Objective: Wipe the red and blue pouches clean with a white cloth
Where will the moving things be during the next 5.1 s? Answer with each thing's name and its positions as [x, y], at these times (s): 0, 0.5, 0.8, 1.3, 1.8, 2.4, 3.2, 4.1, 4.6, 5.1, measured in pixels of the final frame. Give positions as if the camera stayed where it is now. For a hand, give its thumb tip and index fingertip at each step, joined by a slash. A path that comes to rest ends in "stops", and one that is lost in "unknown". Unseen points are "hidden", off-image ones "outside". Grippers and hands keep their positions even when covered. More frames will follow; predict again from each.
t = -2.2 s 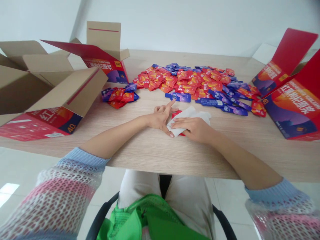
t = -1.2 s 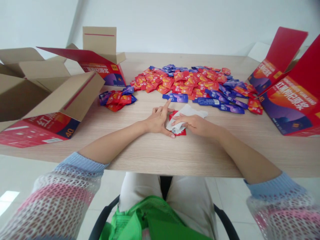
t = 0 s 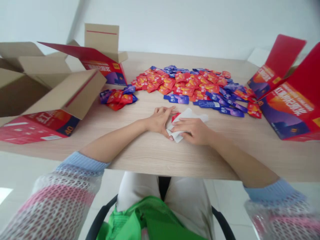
white cloth: [186, 121] [191, 116] [188, 124] [195, 114] [191, 126] [196, 116] [191, 126] [192, 121] [192, 118] [193, 117]
red pouch: [175, 120] [179, 130] [176, 123] [178, 128] [176, 123] [178, 127] [177, 124] [177, 126] stops
left hand: [172, 141]/[178, 105] [170, 140]/[179, 107] [169, 139]/[180, 108] [169, 139]/[179, 111] stops
right hand: [179, 136]/[170, 135] [181, 122]/[173, 118] [183, 133]/[174, 132] [188, 117]/[180, 114] [186, 133]/[178, 134] [188, 117]/[182, 114] [186, 131]/[179, 132] [184, 127]/[176, 126] [184, 124]/[176, 121] [185, 125]/[176, 122]

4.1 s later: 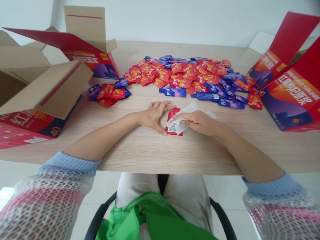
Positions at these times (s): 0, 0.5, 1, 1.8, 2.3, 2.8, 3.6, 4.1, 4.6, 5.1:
white cloth: [189, 115] [190, 112] [190, 111] [194, 109] [188, 121] [195, 110] [193, 116] [194, 111] [191, 113] [200, 100]
red pouch: [174, 121] [175, 123] [175, 123] [175, 123] [173, 118] [175, 123] [175, 119] [179, 116] [173, 109] [172, 105]
left hand: [165, 137]/[177, 106] [165, 137]/[177, 105] [165, 137]/[177, 105] [164, 136]/[175, 106] [164, 135]/[175, 106] [164, 135]/[175, 106] [167, 126]/[173, 106] [176, 121]/[172, 103] [165, 116]/[159, 101] [167, 113]/[159, 101]
right hand: [181, 123]/[172, 121] [181, 119]/[172, 116] [182, 120]/[172, 117] [183, 114]/[176, 110] [180, 130]/[171, 129] [183, 115]/[173, 109] [191, 110]/[185, 108] [187, 108]/[183, 104] [184, 117]/[177, 115] [201, 96]/[198, 92]

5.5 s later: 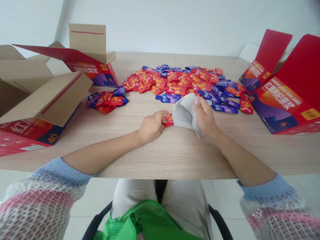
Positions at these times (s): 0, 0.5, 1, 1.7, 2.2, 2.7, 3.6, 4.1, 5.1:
white cloth: [186, 113] [198, 117] [200, 115] [200, 115] [200, 115] [200, 115] [202, 113] [203, 116] [181, 119]
red pouch: [169, 120] [172, 117] [165, 118] [143, 103] [110, 90] [107, 94] [110, 100] stops
blue pouch: [169, 98] [169, 98] [169, 98] [169, 98] [169, 98] [169, 98] [164, 112] [161, 120] [169, 131]
left hand: [161, 124]/[168, 115] [169, 123]/[170, 123] [157, 122]/[157, 124] [135, 107]/[136, 108] [105, 93]/[105, 94] [119, 104]/[117, 105] unknown
right hand: [196, 101]/[189, 101] [176, 120]/[173, 109] [177, 122]/[174, 111] [178, 121]/[173, 111] [177, 122]/[174, 111] [176, 123]/[175, 111] [180, 116]/[191, 107] [185, 117]/[191, 114] [172, 121]/[174, 119]

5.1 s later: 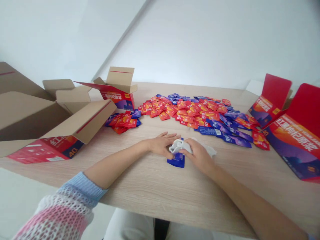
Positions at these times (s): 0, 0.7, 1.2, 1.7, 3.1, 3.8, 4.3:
white cloth: [189, 147] [189, 148] [194, 143] [189, 150] [194, 144] [200, 141] [193, 151]
blue pouch: [177, 157] [172, 155] [178, 155] [178, 149] [180, 149] [180, 149] [178, 147]
left hand: [174, 161]/[182, 141] [172, 163]/[182, 138] [178, 164]/[183, 138] [175, 165]/[186, 136] [179, 162]/[183, 138] stops
right hand: [180, 148]/[182, 145] [175, 155]/[171, 148] [185, 149]/[180, 142] [183, 163]/[173, 157] [185, 152]/[180, 149] [189, 147]/[184, 146] [189, 167]/[185, 167]

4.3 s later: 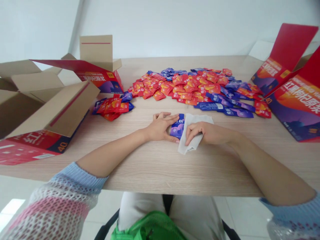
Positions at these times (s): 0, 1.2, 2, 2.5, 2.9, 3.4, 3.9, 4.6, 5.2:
white cloth: [194, 130] [191, 124] [202, 112] [191, 119] [199, 112] [189, 118] [197, 112] [191, 118] [200, 107]
right hand: [190, 146]/[186, 146] [185, 135]/[179, 136] [196, 122]/[180, 119] [189, 128]/[174, 132] [188, 118]/[177, 118] [184, 128]/[173, 132] [187, 119]/[177, 120] [187, 129]/[175, 131] [195, 120]/[181, 114]

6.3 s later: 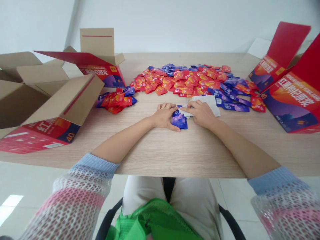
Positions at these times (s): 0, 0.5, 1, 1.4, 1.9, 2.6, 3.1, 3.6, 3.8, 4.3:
white cloth: [202, 105] [191, 111] [199, 108] [200, 105] [194, 112] [196, 106] [194, 106] [191, 111] [192, 112] [212, 111]
right hand: [193, 113]/[181, 108] [186, 123]/[176, 127] [194, 118]/[181, 118] [188, 115]/[176, 112] [188, 126]/[170, 116] [192, 118]/[184, 118] [182, 116]/[176, 112] [183, 122]/[177, 118] [185, 120]/[177, 115] [187, 113]/[183, 107]

